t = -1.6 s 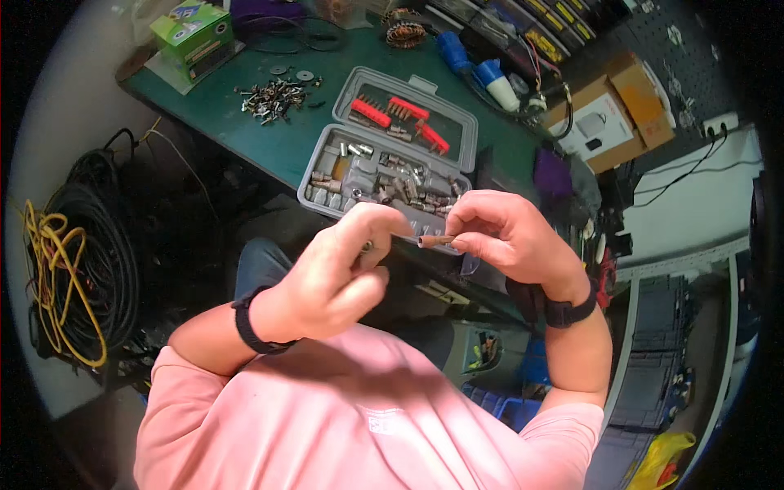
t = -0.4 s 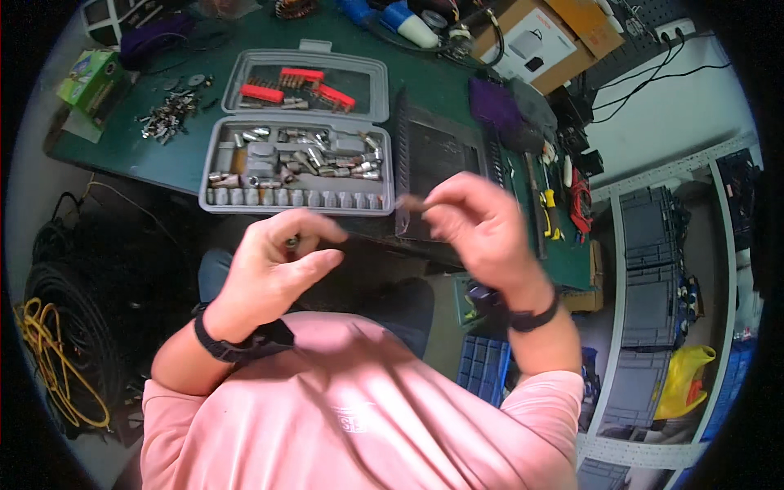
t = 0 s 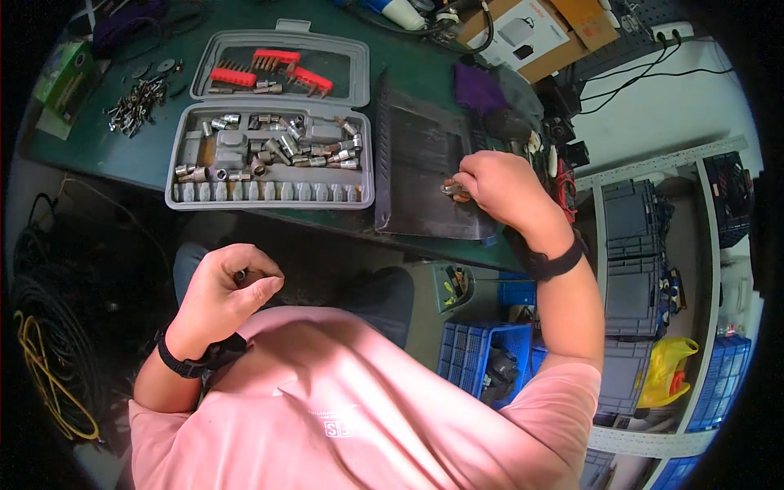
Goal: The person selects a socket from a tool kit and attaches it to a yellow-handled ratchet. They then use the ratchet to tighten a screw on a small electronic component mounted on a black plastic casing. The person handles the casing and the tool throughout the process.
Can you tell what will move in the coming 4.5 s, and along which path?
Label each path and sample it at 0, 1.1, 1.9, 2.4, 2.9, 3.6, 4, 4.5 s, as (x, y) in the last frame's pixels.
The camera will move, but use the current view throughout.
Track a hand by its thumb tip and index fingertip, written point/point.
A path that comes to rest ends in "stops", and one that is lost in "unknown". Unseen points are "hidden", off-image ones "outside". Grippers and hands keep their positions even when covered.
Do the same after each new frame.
rusty socket with bit shank: hidden hidden (370, 264) (284, 249) (267, 214) (248, 233) stops
dark steel socket: (240, 277) (247, 282) (273, 280) (292, 266) (314, 250) hidden hidden hidden
left hand: (277, 285)/(274, 283) (280, 290)/(277, 287) (321, 300)/(317, 277) (266, 194)/(286, 227) (250, 201)/(275, 223) (245, 237)/(267, 256) stops
right hand: (459, 178)/(471, 179) (453, 185)/(461, 176) (386, 268)/(394, 253) (304, 276)/(314, 258) (326, 263)/(333, 249) (461, 180)/(459, 179) stops

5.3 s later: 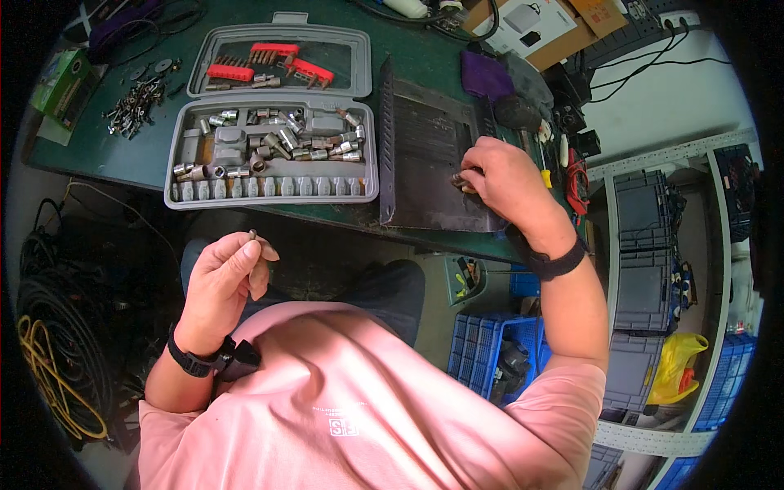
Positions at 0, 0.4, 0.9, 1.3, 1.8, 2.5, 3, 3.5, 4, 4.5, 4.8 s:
rusty socket with bit shank: (252, 234) (251, 235) (262, 240) (293, 265) (227, 73) hidden hidden hidden hidden hidden hidden
dark steel socket: hidden hidden (475, 176) (298, 266) hidden hidden hidden hidden hidden hidden hidden
left hand: (252, 239)/(272, 258) (250, 240)/(271, 259) (260, 248)/(281, 262) (280, 264)/(309, 269) (218, 92)/(219, 87) (219, 62)/(219, 49) (145, 108)/(139, 108) (153, 113)/(145, 108) (153, 119)/(146, 115) stops
right hand: (467, 175)/(470, 169) (465, 176)/(469, 172) (476, 171)/(479, 163) (311, 276)/(312, 258) (458, 297)/(461, 271) (465, 313)/(463, 288) (382, 228)/(375, 194) (303, 123)/(299, 106) (281, 95)/(269, 101) (222, 113)/(217, 119) (222, 124)/(219, 121)

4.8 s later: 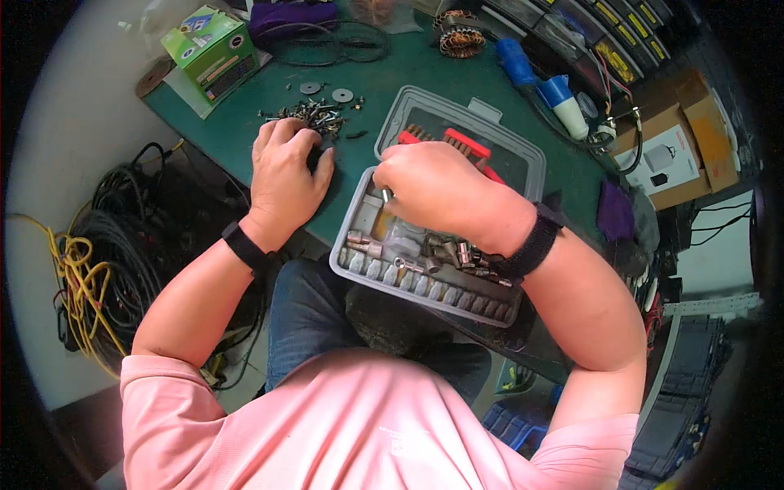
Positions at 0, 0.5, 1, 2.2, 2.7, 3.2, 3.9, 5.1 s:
short chrome socket: (418, 198) (432, 198) (398, 198) stops
right hand: (398, 196)/(393, 188) (444, 208)/(431, 193) (414, 200)/(399, 182) (417, 193)/(400, 191) (459, 200)/(449, 201) (460, 205)/(455, 208) (467, 205)/(464, 207) (476, 221)/(470, 213)

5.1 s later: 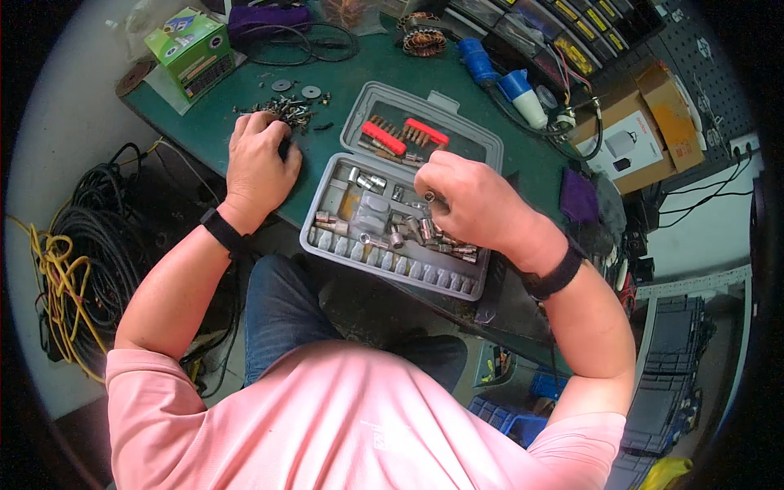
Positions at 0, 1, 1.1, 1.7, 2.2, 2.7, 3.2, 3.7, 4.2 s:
narrow chrome socket: hidden (398, 196) (398, 196) (416, 188) (547, 171) (579, 206) (560, 212) (468, 180) hidden
right hand: (436, 200)/(430, 192) (412, 191)/(411, 192) (412, 192)/(411, 193) (429, 195)/(418, 179) (558, 165)/(531, 161) (594, 201)/(582, 189) (578, 207)/(562, 198) (457, 192)/(454, 182) (445, 201)/(438, 200)

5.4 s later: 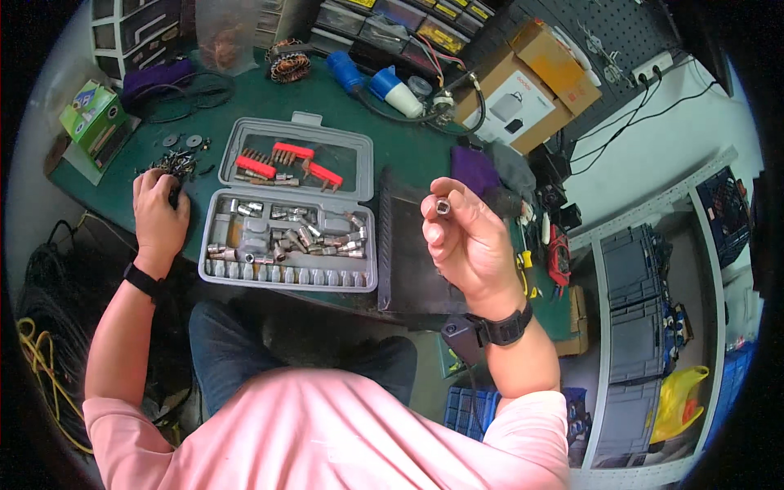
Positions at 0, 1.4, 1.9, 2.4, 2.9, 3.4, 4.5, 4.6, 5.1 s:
chrome square-drive socket: (442, 207) (468, 248) (450, 260) (454, 263) (455, 264) hidden hidden hidden hidden
right hand: (462, 192)/(442, 187) (460, 251)/(455, 244) (447, 268)/(445, 258) (452, 270)/(451, 261) (451, 271)/(452, 263) (448, 271)/(452, 264) (453, 270)/(456, 271) stops

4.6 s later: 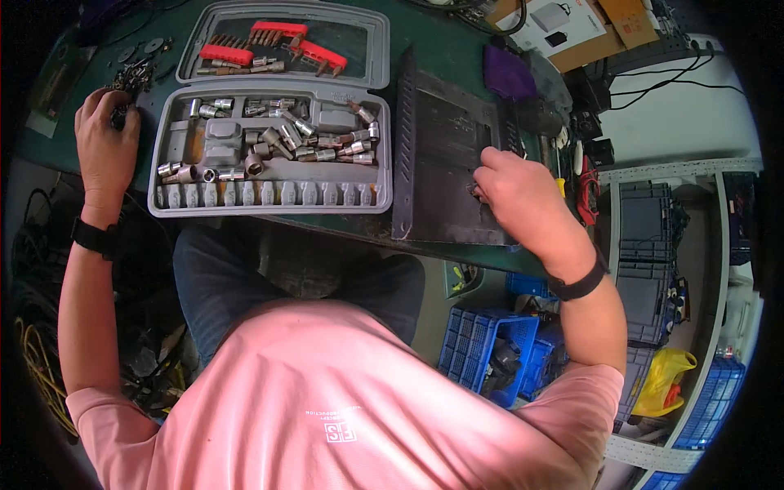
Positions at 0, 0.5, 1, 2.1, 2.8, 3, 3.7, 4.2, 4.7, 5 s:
thin metal driver bit: hidden hidden hidden hidden (573, 230) (573, 230) (563, 217) (547, 192) (559, 216) (556, 212)
left hand: (126, 108)/(122, 97) (125, 109)/(120, 96) (117, 115)/(115, 111) (161, 137)/(149, 162) (122, 73)/(111, 85) (106, 71)/(95, 83) (79, 166)/(71, 166) (84, 175)/(77, 176) (88, 191)/(83, 190) (92, 194)/(88, 191)
right hand: (488, 189)/(491, 190) (487, 190)/(489, 189) (532, 230)/(546, 209) (512, 274)/(520, 264) (541, 281)/(548, 274) (567, 244)/(572, 240) (570, 218)/(567, 214) (544, 205)/(543, 200) (563, 221)/(559, 215) (563, 218)/(558, 216)

